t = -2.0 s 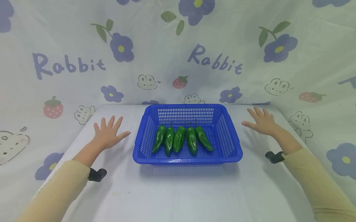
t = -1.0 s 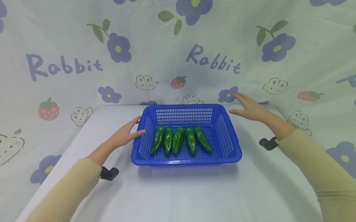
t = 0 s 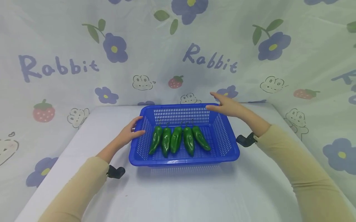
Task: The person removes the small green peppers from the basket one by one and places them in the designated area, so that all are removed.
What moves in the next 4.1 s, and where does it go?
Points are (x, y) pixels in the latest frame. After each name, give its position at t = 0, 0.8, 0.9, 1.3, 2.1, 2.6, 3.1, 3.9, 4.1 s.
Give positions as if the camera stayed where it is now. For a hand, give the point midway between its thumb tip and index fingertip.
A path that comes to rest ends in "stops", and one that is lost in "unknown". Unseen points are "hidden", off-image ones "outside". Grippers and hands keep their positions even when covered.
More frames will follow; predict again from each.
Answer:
green pepper: (201, 139) (201, 139) (201, 139) (201, 139) (201, 139) (200, 139) (200, 137) (197, 130) (197, 128)
right hand: (203, 100) (188, 112) (188, 114) (188, 122) (190, 131) (190, 132) (189, 130) (187, 122) (188, 119)

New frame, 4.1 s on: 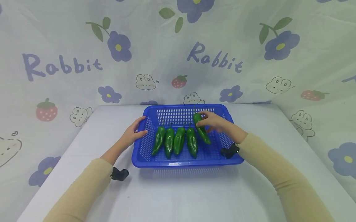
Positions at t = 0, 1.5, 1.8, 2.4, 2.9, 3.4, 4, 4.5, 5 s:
green pepper: (201, 129) (239, 103) (243, 107) (242, 120) (240, 127) stops
right hand: (192, 119) (232, 92) (237, 97) (237, 112) (234, 121) (236, 118) (237, 102) (224, 101) (205, 106)

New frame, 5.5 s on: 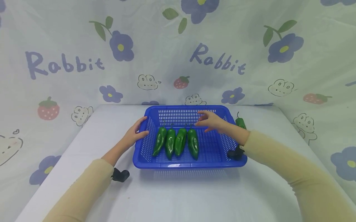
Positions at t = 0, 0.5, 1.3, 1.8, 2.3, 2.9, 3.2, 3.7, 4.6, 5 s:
green pepper: (193, 143) (193, 143) (193, 143) (194, 142) (197, 136) (202, 127) (208, 122) (223, 114) (250, 113) (253, 116)
right hand: (191, 119) (185, 127) (185, 134) (185, 134) (188, 127) (193, 116) (199, 110) (215, 102) (244, 100) (249, 104)

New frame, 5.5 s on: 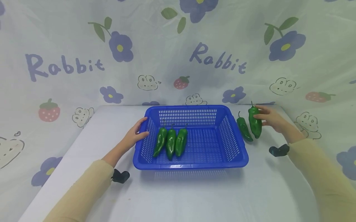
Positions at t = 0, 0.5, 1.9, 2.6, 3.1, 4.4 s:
green pepper: (255, 122) (254, 127) (252, 130) stops
right hand: (250, 111) (248, 116) (248, 119) (248, 104) (238, 94) (187, 118)

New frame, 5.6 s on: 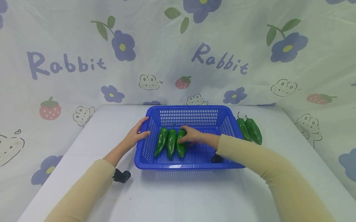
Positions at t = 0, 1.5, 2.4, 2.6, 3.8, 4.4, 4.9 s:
green pepper: (181, 143) (188, 137) (207, 122) (211, 119) (243, 107) (255, 113) (263, 122)
right hand: (173, 136) (178, 130) (197, 112) (201, 110) (236, 96) (248, 103) (256, 114)

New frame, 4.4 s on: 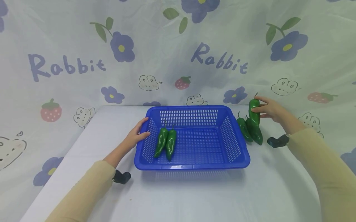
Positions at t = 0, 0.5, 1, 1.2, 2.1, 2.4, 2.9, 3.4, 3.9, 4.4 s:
green pepper: (254, 113) (262, 122) (266, 126) (266, 128) (262, 129) stops
right hand: (248, 103) (256, 113) (259, 118) (259, 120) (258, 120) (258, 113) (245, 102) (227, 99) (207, 103) (187, 114)

